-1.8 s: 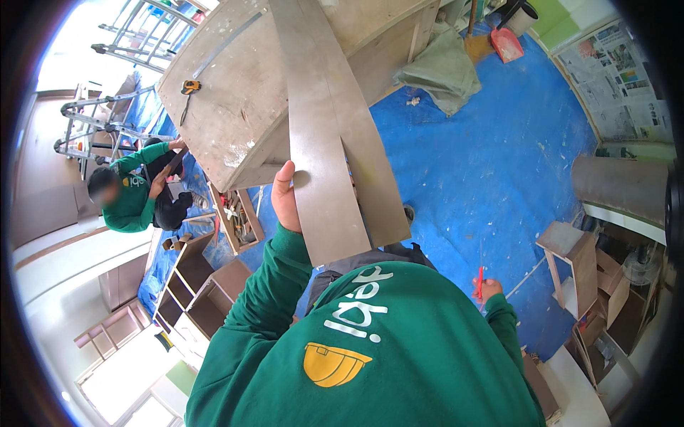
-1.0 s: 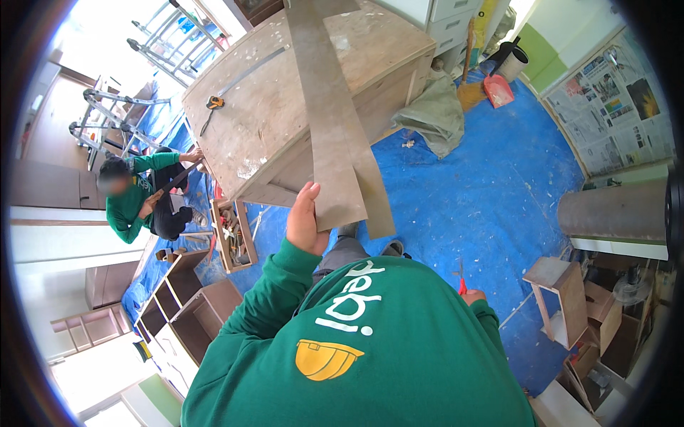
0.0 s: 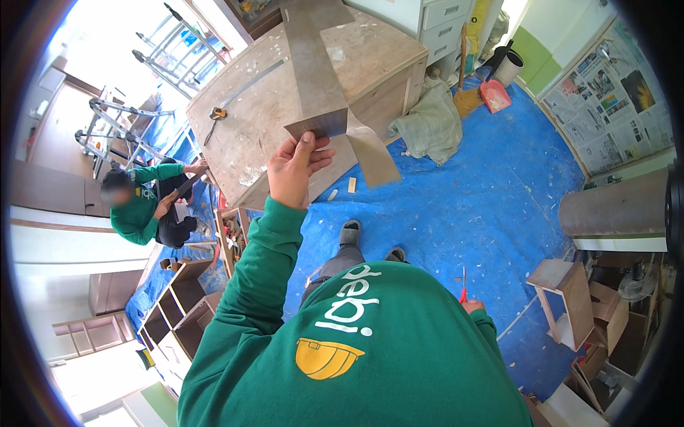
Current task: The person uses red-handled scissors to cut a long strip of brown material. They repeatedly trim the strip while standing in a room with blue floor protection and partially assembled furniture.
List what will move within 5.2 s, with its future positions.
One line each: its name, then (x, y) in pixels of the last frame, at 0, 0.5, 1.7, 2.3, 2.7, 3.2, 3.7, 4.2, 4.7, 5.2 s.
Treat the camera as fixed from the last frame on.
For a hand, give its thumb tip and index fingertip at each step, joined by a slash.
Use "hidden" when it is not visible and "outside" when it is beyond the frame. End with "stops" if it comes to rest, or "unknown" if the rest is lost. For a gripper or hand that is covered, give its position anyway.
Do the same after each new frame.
long brown laminate strip: (321, 88) (322, 93) (329, 113) (328, 114) (328, 117) (331, 123) (334, 137) (339, 159) (340, 167) (340, 170)
red-handled scissors: (464, 290) (459, 292) (461, 294) (460, 293) (460, 293) (462, 293) (420, 249) (378, 238) (371, 224) (372, 225)
left hand: (306, 134)/(316, 139) (292, 149)/(301, 155) (318, 174)/(324, 174) (339, 216)/(332, 193) (340, 225)/(331, 203) (338, 230)/(332, 208) (339, 241)/(338, 216) (335, 241)/(342, 218) (338, 230)/(339, 209) (338, 234)/(340, 209)
right hand: (460, 302)/(462, 306) (455, 304)/(456, 308) (457, 304)/(459, 307) (454, 304)/(460, 308) (453, 300)/(459, 307) (455, 297)/(457, 304) (419, 262)/(419, 270) (377, 247)/(378, 260) (371, 233)/(374, 247) (371, 235)/(369, 243)

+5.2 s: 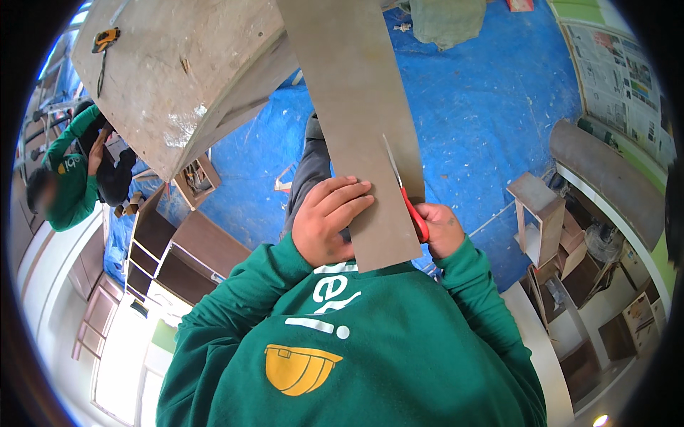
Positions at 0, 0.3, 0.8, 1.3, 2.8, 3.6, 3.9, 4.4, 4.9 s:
long brown laminate strip: (359, 107) (358, 115) (362, 128) stops
red-handled scissors: (405, 195) (403, 191) (403, 185) (402, 183) (400, 178) (403, 189) (404, 191) (401, 185) (400, 183)
left hand: (367, 234)/(371, 198) (365, 236)/(368, 199) (364, 227)/(369, 203) (362, 207)/(370, 176) (359, 208)/(370, 178) (360, 204)/(368, 175) (360, 207)/(368, 177) (358, 209)/(368, 180) (359, 213)/(368, 181)
right hand: (406, 217)/(400, 222) (400, 215)/(394, 216) (398, 209)/(392, 208) (393, 208)/(391, 207) (391, 201)/(388, 197) (396, 213)/(391, 207) (396, 222)/(393, 213) (396, 211)/(391, 208) (393, 210)/(388, 204)

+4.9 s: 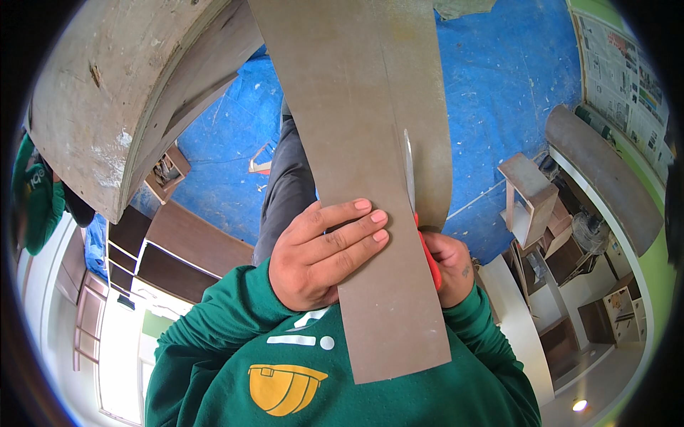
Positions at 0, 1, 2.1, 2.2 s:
right hand: (406, 254)/(399, 244) (411, 240)/(394, 228) (417, 245)/(396, 228) (417, 245)/(397, 231)

